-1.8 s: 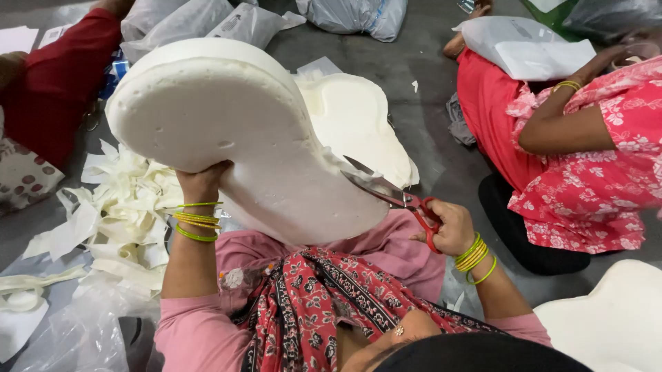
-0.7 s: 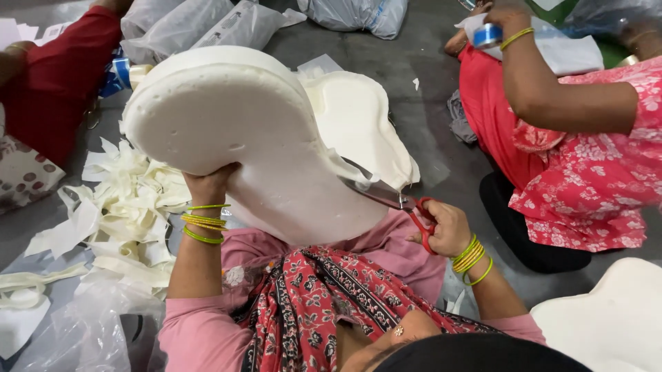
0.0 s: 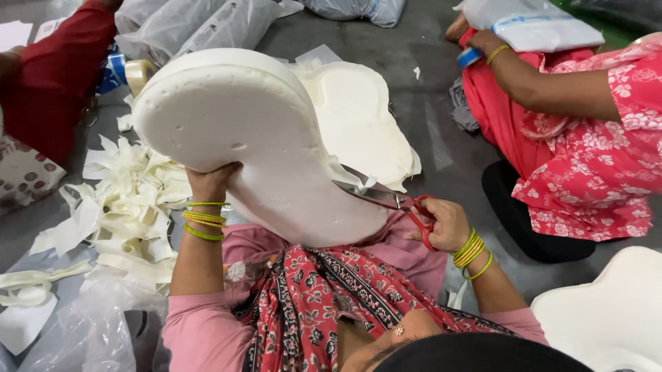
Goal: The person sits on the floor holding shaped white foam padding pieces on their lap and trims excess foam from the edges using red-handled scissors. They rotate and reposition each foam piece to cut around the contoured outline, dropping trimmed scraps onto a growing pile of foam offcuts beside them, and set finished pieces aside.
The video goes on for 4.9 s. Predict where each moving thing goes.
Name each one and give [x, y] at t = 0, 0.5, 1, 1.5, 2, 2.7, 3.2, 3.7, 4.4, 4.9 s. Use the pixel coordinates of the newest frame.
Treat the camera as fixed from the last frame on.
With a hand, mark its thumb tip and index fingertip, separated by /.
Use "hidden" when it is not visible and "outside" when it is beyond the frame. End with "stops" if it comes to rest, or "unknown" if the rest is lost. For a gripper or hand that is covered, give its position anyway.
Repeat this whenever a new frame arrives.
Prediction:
red-handled scissors: [400, 200] [395, 204] [394, 204] [390, 208] [386, 209] [399, 162] [354, 148] [408, 134] [396, 142] [391, 146]
smooth-edged white foam cushion: [259, 149] [263, 153] [265, 157] [265, 161] [266, 164] [259, 163] [293, 169] [277, 168] [481, 94] [603, 307]
left hand: [239, 166]/[220, 137] [239, 167]/[220, 143] [243, 174]/[224, 149] [242, 175]/[226, 151] [243, 177]/[223, 149] [223, 177]/[212, 161] [256, 187]/[244, 168] [242, 178]/[235, 168] [487, 77]/[488, 71] unknown
right hand: [405, 240]/[419, 207] [398, 234]/[415, 214] [391, 236]/[417, 221] [387, 234]/[407, 219] [384, 237]/[403, 220] [389, 199]/[395, 196] [340, 186]/[352, 178] [387, 155]/[398, 151] [378, 168]/[384, 175] [373, 166]/[381, 171]

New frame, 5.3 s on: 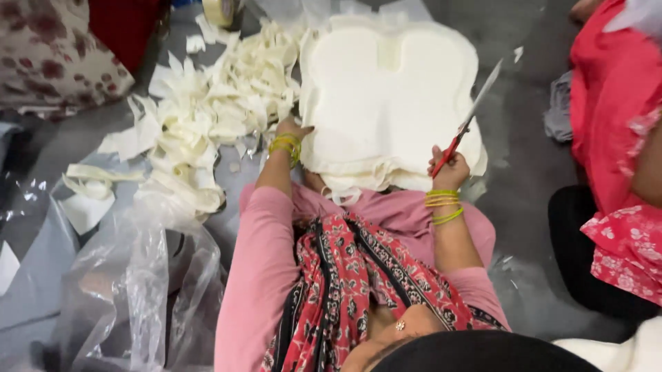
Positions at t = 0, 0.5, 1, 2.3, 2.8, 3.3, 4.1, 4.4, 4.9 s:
red-handled scissors: [463, 127] [482, 134] [477, 102] hidden hidden [642, 8] [458, 157] [463, 181] [468, 174]
white foam cushion with ragged edges: [388, 98] [400, 85] [397, 74] hidden hidden [348, 53] [297, 90] [309, 90] [328, 56]
white foam cushion with ragged edges: [378, 178] [378, 178] [375, 153] [381, 125] [390, 130] stops
left hand: [313, 130]/[296, 126] [351, 63]/[356, 62] [393, 36]/[381, 53] [361, 179]/[360, 149] [442, 116]/[455, 91] [398, 230]/[404, 220] [241, 106]/[263, 109] [264, 102]/[270, 100] [330, 83]/[322, 66]
right hand: [435, 145]/[442, 153] [450, 147]/[455, 157] [458, 122]/[458, 123] unknown

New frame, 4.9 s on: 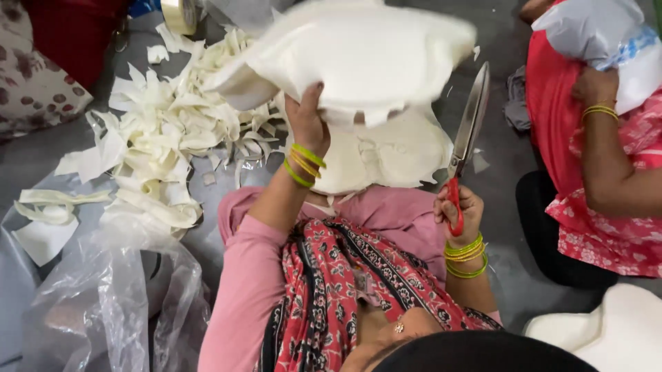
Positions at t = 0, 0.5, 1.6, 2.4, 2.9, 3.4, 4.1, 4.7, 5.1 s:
red-handled scissors: [456, 165] [419, 185] [356, 176] [355, 170] [352, 169] [350, 165] [350, 158] [349, 153] [351, 145]
white foam cushion with ragged edges: [346, 57] [330, 81] [337, 90] [339, 85] stops
left hand: [316, 86]/[306, 70] [330, 140]/[325, 145] [339, 142]/[339, 139] [340, 138]/[343, 134] stops
right hand: [447, 203]/[443, 195] [424, 216]/[411, 214] [356, 190]/[350, 208] [350, 188]/[352, 199] [347, 181]/[347, 195] [347, 175]/[341, 191] [345, 166]/[344, 182] [342, 163]/[345, 178] [345, 156]/[346, 172]

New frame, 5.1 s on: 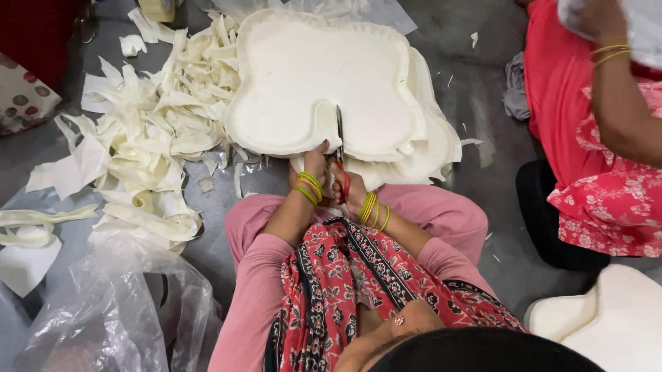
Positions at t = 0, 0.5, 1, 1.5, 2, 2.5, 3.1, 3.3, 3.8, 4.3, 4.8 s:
red-handled scissors: [339, 153] [363, 183] [419, 191] [378, 211] [370, 211] [352, 190] [346, 186] [348, 185] [343, 175] [342, 174] [342, 180]
white foam cushion with ragged edges: [324, 83] [324, 80] [339, 80] [326, 92] [322, 84] [327, 94] stops
left hand: [327, 141]/[332, 141] [327, 129]/[333, 125] [360, 147]/[365, 144] [254, 128]/[249, 128] [283, 121]/[281, 119] [297, 153]/[291, 142] [296, 155]/[287, 144] [294, 154]/[286, 142] [292, 154]/[284, 143] [291, 154]/[283, 143] [285, 152]/[281, 143]
right hand: [334, 165]/[336, 181] [366, 201]/[370, 216] [419, 224]/[419, 230] [386, 230]/[382, 242] [376, 235]/[370, 244] [352, 216]/[350, 221] [342, 211]/[345, 221] [341, 211]/[341, 213] [334, 196]/[341, 208] [333, 197]/[343, 205] [335, 202]/[342, 211]

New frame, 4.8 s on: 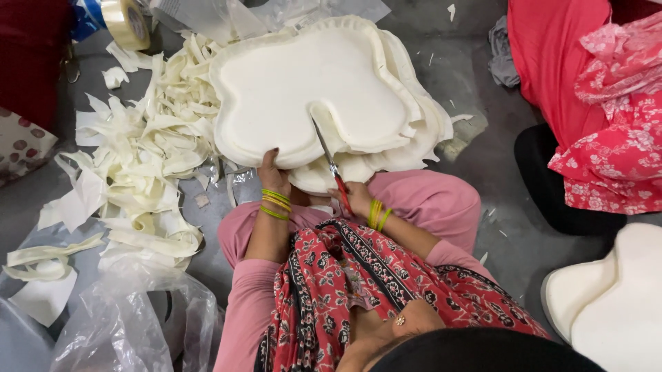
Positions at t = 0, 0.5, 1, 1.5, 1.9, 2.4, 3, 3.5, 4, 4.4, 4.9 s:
red-handled scissors: [334, 168] [375, 165] [371, 160] [378, 164] [371, 206] [381, 227] [379, 233] [372, 232] [364, 228] [364, 232] [375, 231]
white foam cushion with ragged edges: [308, 90] [299, 86] [295, 86] [284, 48] [248, 78] [274, 93] [289, 104] [281, 101] [289, 90] [294, 94] [303, 97]
folded foam offcut strip: hidden [309, 121] [298, 95] [282, 57] [272, 127] [290, 162] [305, 171] [308, 169] [308, 171] [312, 175] [316, 179]
left hand: [275, 150]/[272, 142] [296, 137]/[303, 131] [297, 95]/[298, 104] [292, 51]/[277, 50] [276, 133]/[280, 128] [291, 175]/[293, 162] [309, 184]/[312, 166] [312, 182]/[314, 165] [309, 187]/[313, 170] [311, 192]/[315, 177] [315, 197]/[319, 189]
right hand: [330, 190]/[339, 198] [370, 196]/[373, 199] [363, 187]/[367, 191] [371, 196]/[374, 196] [387, 243]/[379, 236] [407, 257]/[397, 255] [412, 259]/[396, 265] [400, 259]/[385, 264] [384, 262]/[375, 261] [376, 266]/[375, 264] [395, 266]/[386, 258]

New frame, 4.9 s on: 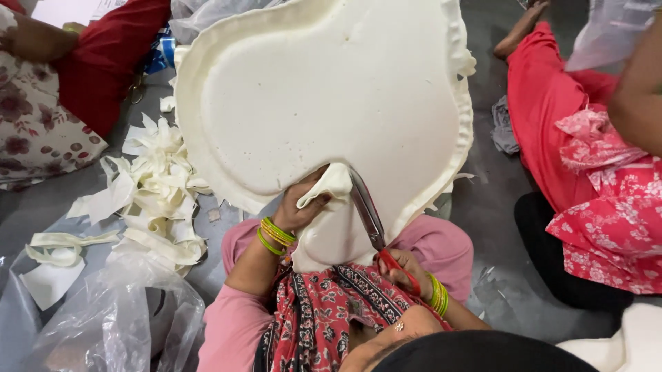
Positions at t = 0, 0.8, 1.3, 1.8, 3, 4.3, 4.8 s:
red-handled scissors: [378, 241] [389, 235] [404, 231] [410, 226] [418, 223] [412, 192] [425, 181]
white foam cushion with ragged edges: [329, 114] [338, 117] [353, 119] [359, 122] [370, 123] [316, 132] [308, 123]
folded foam offcut strip: [330, 183] [330, 191] [334, 197] [336, 200] [339, 203] [205, 201] [205, 201]
left hand: [327, 198]/[331, 193] [327, 206]/[332, 201] [332, 212]/[337, 206] [331, 216]/[338, 208] [335, 217]/[338, 213] [306, 188]/[301, 180] [337, 163]/[300, 136]
right hand: [393, 274]/[385, 271] [408, 272]/[402, 267] [417, 262]/[419, 257] [431, 268]/[425, 253] [433, 256]/[438, 247] [401, 222]/[407, 220] [421, 210]/[433, 197]

